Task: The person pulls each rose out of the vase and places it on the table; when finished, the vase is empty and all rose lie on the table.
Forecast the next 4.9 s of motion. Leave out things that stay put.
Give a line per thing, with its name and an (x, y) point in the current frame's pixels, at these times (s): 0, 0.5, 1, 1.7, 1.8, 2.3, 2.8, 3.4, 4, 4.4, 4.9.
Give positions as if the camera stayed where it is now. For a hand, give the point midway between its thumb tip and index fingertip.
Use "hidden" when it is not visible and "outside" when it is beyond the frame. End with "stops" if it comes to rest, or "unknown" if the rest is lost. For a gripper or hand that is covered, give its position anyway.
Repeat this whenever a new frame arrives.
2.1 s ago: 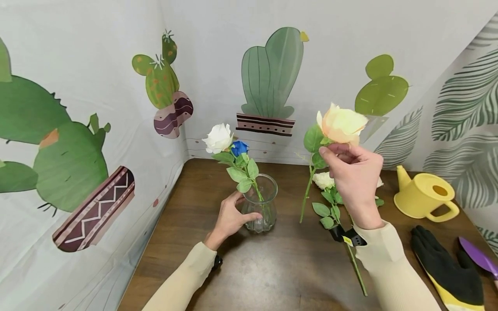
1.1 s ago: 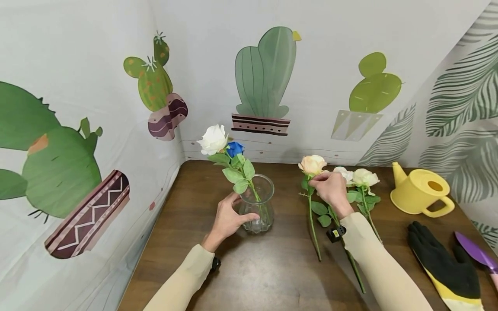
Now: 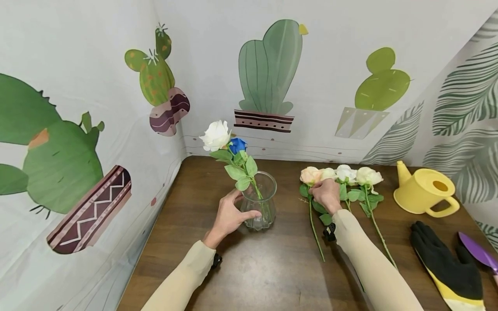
peach rose: (310, 202) (311, 204) (308, 181) stops
white rose: (233, 160) (233, 160) (233, 160) (233, 160) (233, 160) (233, 160) (231, 161) (235, 158) (242, 157) (245, 156) (248, 152)
right hand: (311, 192) (312, 193) (312, 179) (271, 162) (264, 162) (242, 161) (235, 160) (239, 160) (248, 158) (249, 159) (252, 157)

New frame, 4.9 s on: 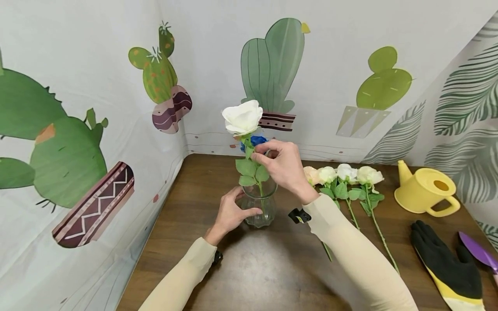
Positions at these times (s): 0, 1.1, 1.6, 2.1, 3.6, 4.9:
white rose: (250, 150) (263, 143) (263, 147) (260, 150) (266, 133) (336, 111)
right hand: (254, 154) (265, 145) (264, 148) (262, 150) (270, 132) (334, 104)

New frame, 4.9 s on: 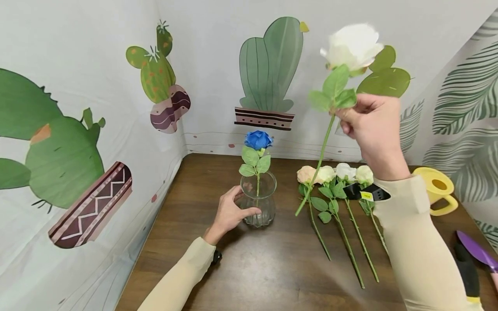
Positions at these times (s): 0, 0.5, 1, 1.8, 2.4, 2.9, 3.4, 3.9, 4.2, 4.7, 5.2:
white rose: (335, 111) (306, 168) (299, 190) (297, 198) stops
blue rose: (258, 166) (258, 166) (258, 166) (258, 166) (258, 166) (258, 166) (257, 165) (261, 160) (265, 155) (277, 144) (305, 132)
right hand: (333, 104) (308, 162) (301, 185) (298, 194) (282, 169) (262, 158) (260, 160) (266, 156) (270, 150) (284, 135) (316, 119)

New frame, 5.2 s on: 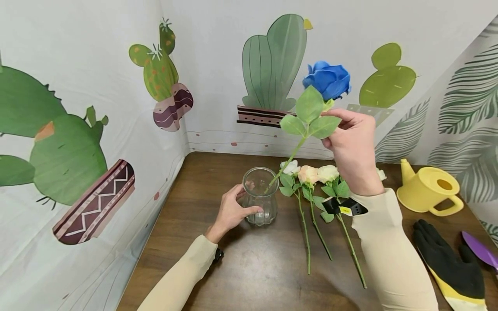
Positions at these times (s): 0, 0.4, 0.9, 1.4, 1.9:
blue rose: (308, 131) (322, 136) (298, 168) (283, 187) (281, 195)
right hand: (319, 118) (331, 121) (303, 159) (288, 179) (284, 187)

